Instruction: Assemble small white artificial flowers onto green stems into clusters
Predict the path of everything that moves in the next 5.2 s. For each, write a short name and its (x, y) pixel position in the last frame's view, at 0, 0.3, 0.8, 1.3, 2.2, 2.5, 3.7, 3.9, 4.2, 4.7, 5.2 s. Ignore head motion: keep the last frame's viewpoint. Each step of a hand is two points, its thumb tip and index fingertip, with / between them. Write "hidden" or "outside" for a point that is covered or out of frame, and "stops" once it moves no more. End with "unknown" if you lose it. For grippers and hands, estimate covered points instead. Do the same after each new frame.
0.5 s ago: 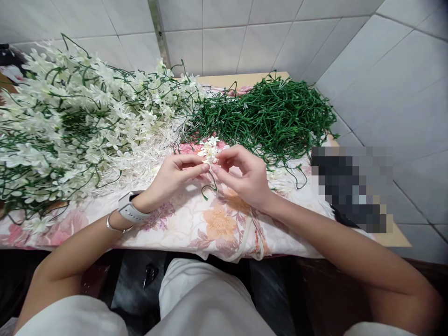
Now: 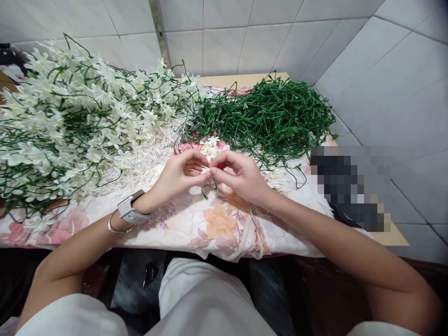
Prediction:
thin curved green stem: (209, 186) (209, 186) (199, 183) (190, 181) (214, 155) (214, 158) (214, 160) (218, 155) (218, 155) (197, 175) (193, 179)
small white flower: (209, 169) (209, 169) (203, 160) (199, 157) (206, 169) (207, 168) (205, 171) (207, 166) (207, 166) (185, 175) (177, 184)
left hand: (213, 176)/(210, 168) (214, 174)/(207, 171) (203, 159)/(200, 155) (201, 157)/(198, 156) (209, 172)/(208, 171) (209, 171)/(208, 173) (207, 174)/(206, 175) (210, 172)/(209, 174) (210, 169)/(207, 175) (179, 179)/(182, 183) (180, 180)/(179, 181)
right hand: (212, 171)/(213, 172) (214, 168)/(215, 170) (217, 180)/(210, 184) (210, 171)/(203, 171) (210, 166)/(213, 165) (208, 166)/(215, 168) (208, 170)/(213, 176) (209, 165)/(216, 169) (207, 165)/(216, 169) (244, 133)/(241, 141) (230, 144)/(230, 152)

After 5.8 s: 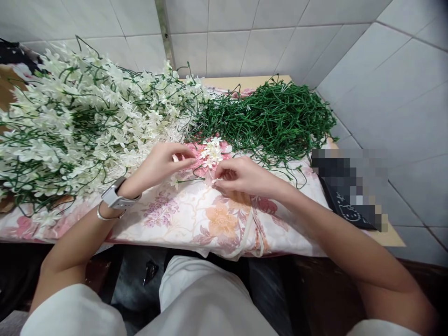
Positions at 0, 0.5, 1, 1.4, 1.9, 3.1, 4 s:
small white flower: (214, 183) (211, 176) (213, 171) (212, 171) (213, 169) (167, 119) (186, 141)
left hand: (198, 164)/(195, 165) (213, 174)/(210, 176) (216, 178)/(211, 172) (212, 171)/(212, 169) (211, 173)/(206, 170) (173, 131)/(172, 118) (184, 147)/(188, 138)
right hand: (216, 184)/(217, 184) (213, 179)/(213, 169) (213, 173)/(213, 169) (214, 171)/(210, 167) (216, 168)/(215, 166) (217, 156)/(217, 154) (196, 155)/(199, 160)

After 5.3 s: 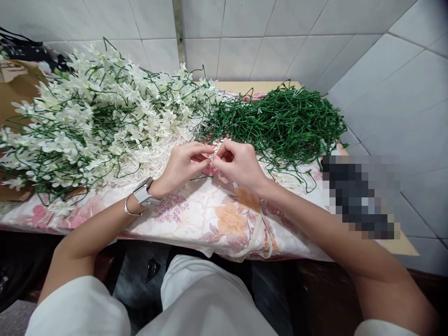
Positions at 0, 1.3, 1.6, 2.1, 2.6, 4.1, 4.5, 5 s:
small white flower: (214, 155) (217, 157) (219, 158) (218, 159) (219, 160) (213, 150) (212, 157) (191, 128)
left hand: (211, 161)/(217, 154) (216, 160)/(217, 148) (218, 162)/(219, 150) (218, 164)/(219, 152) (218, 164)/(220, 154) (215, 155)/(220, 158) (219, 162)/(219, 165) (196, 128)/(194, 142)
right hand: (217, 159)/(221, 163) (219, 153)/(222, 158) (218, 153)/(230, 160) (218, 155)/(230, 161) (220, 159)/(234, 164) (221, 152)/(215, 155) (215, 156)/(219, 158) (238, 133)/(238, 134)

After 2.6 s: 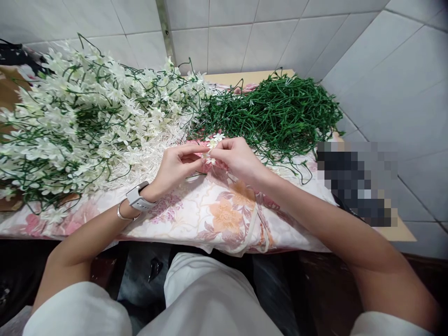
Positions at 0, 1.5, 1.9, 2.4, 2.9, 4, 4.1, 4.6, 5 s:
thin curved green stem: (196, 175) (196, 175) (196, 175) (196, 175) (196, 175) (228, 145) (225, 151) (226, 149) (222, 151)
small white flower: (179, 182) (179, 182) (179, 182) (179, 182) (179, 182) (251, 135) (244, 140) (244, 134) (238, 137)
small white flower: (209, 158) (201, 148) (201, 155) (178, 126) (155, 111) (209, 153) (210, 158) stops
left hand: (208, 161)/(210, 151) (204, 152)/(211, 155) (209, 160)/(210, 162) (182, 125)/(182, 140) (156, 102)/(162, 122) (208, 157)/(201, 169) (210, 161)/(204, 173) (212, 163)/(207, 174) (211, 163)/(207, 175)
right hand: (211, 156)/(225, 160) (209, 149)/(204, 153) (204, 153)/(209, 155) (228, 128)/(227, 129) (199, 137)/(192, 142) (217, 156)/(221, 155) (215, 158)/(218, 158) (219, 159)/(223, 159) (214, 161)/(216, 162)

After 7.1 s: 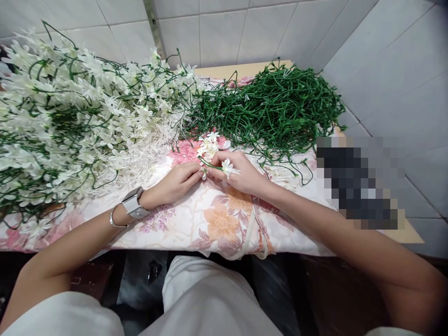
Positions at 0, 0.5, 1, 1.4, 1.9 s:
thin curved green stem: (211, 165) (215, 157) (206, 167) (196, 167) (210, 162)
small white flower: (228, 168) (229, 156) (220, 171) (203, 182) (224, 164)

